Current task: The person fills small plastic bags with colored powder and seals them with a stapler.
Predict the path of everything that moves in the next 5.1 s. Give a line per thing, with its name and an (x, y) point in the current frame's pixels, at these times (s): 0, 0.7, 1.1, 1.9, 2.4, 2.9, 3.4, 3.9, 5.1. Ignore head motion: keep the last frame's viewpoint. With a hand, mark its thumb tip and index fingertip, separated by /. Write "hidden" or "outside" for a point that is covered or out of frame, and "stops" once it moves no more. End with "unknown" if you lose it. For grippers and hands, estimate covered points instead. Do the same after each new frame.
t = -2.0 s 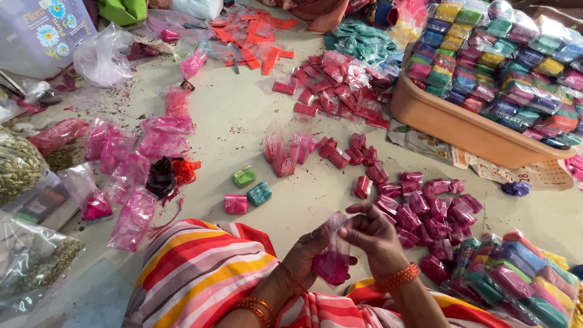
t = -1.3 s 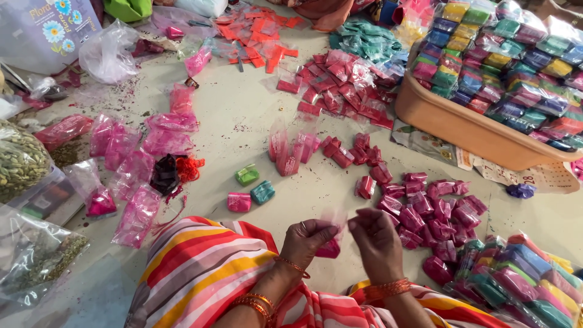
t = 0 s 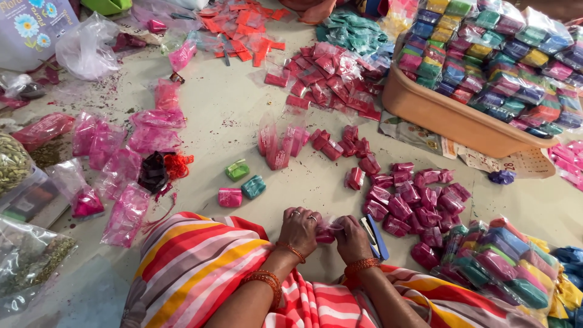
left hand: (316, 228)/(317, 222) (322, 231)/(318, 228) (318, 230)/(318, 224) (316, 229)/(318, 224) (315, 230)/(317, 224) (323, 224)/(321, 220) (321, 215)/(327, 217) (326, 220)/(327, 220) (320, 218)/(322, 212)
right hand: (334, 229)/(338, 225) (333, 232)/(334, 225) (333, 230)/(333, 225) (331, 232)/(334, 223) (330, 232)/(335, 225) (330, 227)/(336, 224) (338, 219)/(338, 211) stops

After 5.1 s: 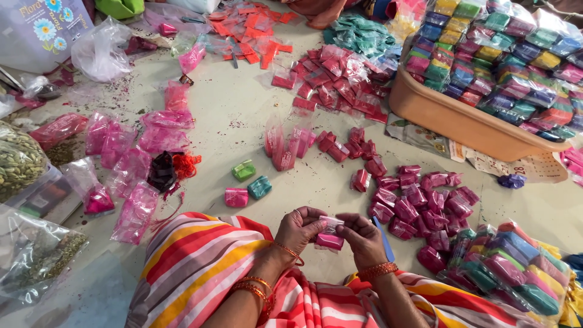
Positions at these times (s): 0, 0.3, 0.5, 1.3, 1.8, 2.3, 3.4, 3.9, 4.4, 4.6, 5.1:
small plastic bag of pink powder: (330, 237) (331, 235) (330, 235) (324, 236) (321, 236) (319, 239) (350, 223) (319, 142) (313, 151) (315, 170) (295, 187)
blue stapler: (383, 241) (383, 241) (383, 241) (383, 241) (366, 231) (334, 237) hidden (376, 243) stops
left hand: (323, 222)/(325, 216) (322, 219)/(325, 222) (325, 221)/(327, 224) (324, 231)/(324, 228) (318, 233)/(316, 229) (318, 235)/(319, 229) (318, 226)/(310, 204) (313, 224)/(290, 205) unknown
right hand: (341, 227)/(338, 218) (344, 227)/(344, 223) (343, 230)/(339, 226) (331, 235)/(331, 230) (353, 237)/(382, 226) (327, 246)/(333, 222) (364, 227)/(366, 222) (327, 152)/(321, 139) (318, 153)/(317, 150) (320, 177)/(322, 175) (308, 148)/(309, 142)

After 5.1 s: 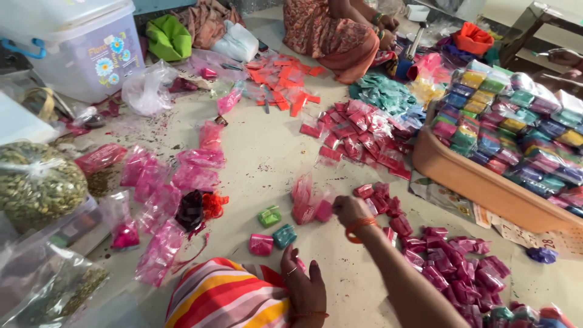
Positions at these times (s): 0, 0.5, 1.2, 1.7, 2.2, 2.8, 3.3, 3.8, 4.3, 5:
small plastic bag of pink powder: (323, 249) (297, 284) stops
small plastic bag of pink powder: (324, 209) (340, 268) (371, 306) (369, 296) (361, 307) (360, 289) (359, 300) (357, 313) (350, 311) (349, 311)
folded bright pink powder packet: (261, 244) (261, 244) (261, 244) (276, 252) (294, 261) (335, 291) (241, 258) stops
left hand: (314, 263)/(290, 246) (317, 261)/(331, 257) (319, 270)/(315, 275) (269, 253)/(265, 246) (304, 259)/(292, 254) (320, 271)/(322, 270) (311, 268)/(290, 242) (323, 280)/(317, 275) (337, 273)/(342, 278) (348, 288)/(355, 284)
right hand: (335, 207)/(335, 200) (359, 264)/(353, 260) (382, 287)/(387, 285) (388, 305)/(387, 295) (366, 303)/(367, 294) (396, 285)/(384, 273) (368, 309)/(371, 296) (381, 313)/(376, 295) (376, 309)/(374, 305) (379, 299)/(376, 285)

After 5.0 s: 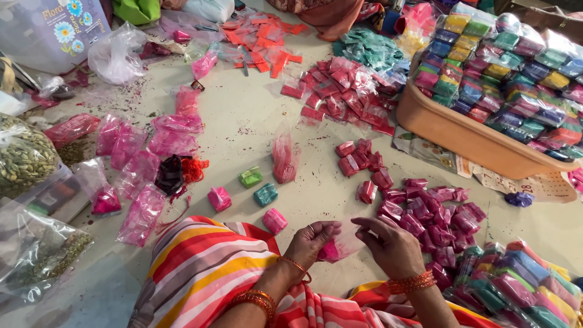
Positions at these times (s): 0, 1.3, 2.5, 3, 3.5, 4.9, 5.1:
small plastic bag of pink powder: (332, 248) (353, 266) (356, 251) (358, 262) (344, 251) (343, 262) (335, 252)
left hand: (331, 228)/(339, 226) (347, 242)/(351, 243) (353, 262)/(344, 238) (353, 252)/(349, 241) (335, 228)/(340, 227) (339, 232)/(345, 236) (334, 229)/(337, 231)
right hand: (358, 234)/(356, 222) (363, 234)/(363, 226) (374, 225)/(376, 219) (371, 223)/(373, 218) (369, 241)/(362, 225) (379, 217)/(382, 203) (368, 224)/(368, 219)

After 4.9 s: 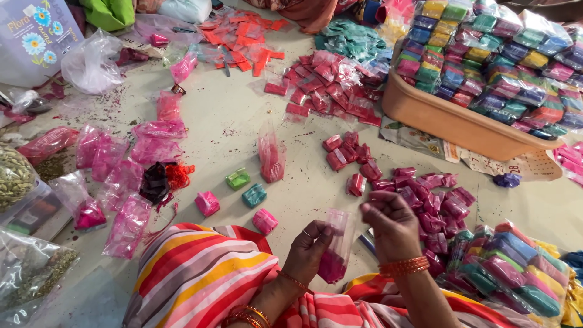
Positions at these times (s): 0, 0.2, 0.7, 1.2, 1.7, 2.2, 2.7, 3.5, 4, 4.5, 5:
small plastic bag of pink powder: (333, 259) (325, 249) (322, 241) (301, 223) (324, 240) (329, 238) (328, 239) (327, 242) (328, 241) (328, 236) (328, 242)
left hand: (327, 229)/(334, 233) (322, 226)/(326, 228) (326, 228)/(329, 226) (294, 207)/(296, 206) (326, 228)/(325, 226) (321, 234)/(318, 230) (323, 237)/(321, 228) (320, 240)/(319, 235) (314, 239)/(320, 233) (322, 238)/(321, 233) (323, 238)/(321, 233)
right hand: (366, 211)/(369, 197) (355, 219)/(355, 214) (340, 228)/(338, 211) (362, 239)/(359, 239) (330, 239)/(333, 230) (336, 235)/(341, 230) (336, 239)/(338, 233) (337, 241)/(339, 235) (337, 242)/(339, 234) (334, 240)/(337, 239) (332, 241)/(336, 227)

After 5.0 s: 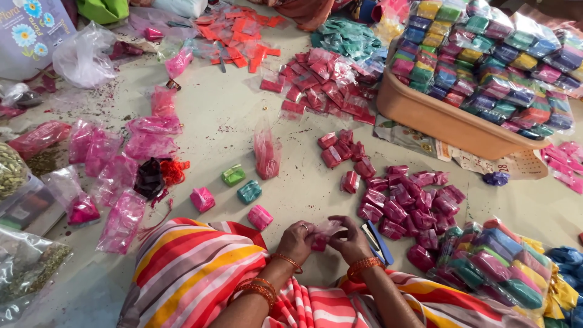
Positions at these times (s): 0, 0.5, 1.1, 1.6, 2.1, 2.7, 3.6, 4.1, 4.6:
right hand: (325, 238)/(329, 224) (326, 240)/(332, 233) (328, 240)/(330, 234) (324, 241)/(329, 230) (326, 241)/(328, 233) (329, 232)/(329, 227) (333, 228)/(328, 218) (338, 234)/(335, 229) (339, 231)/(333, 224)

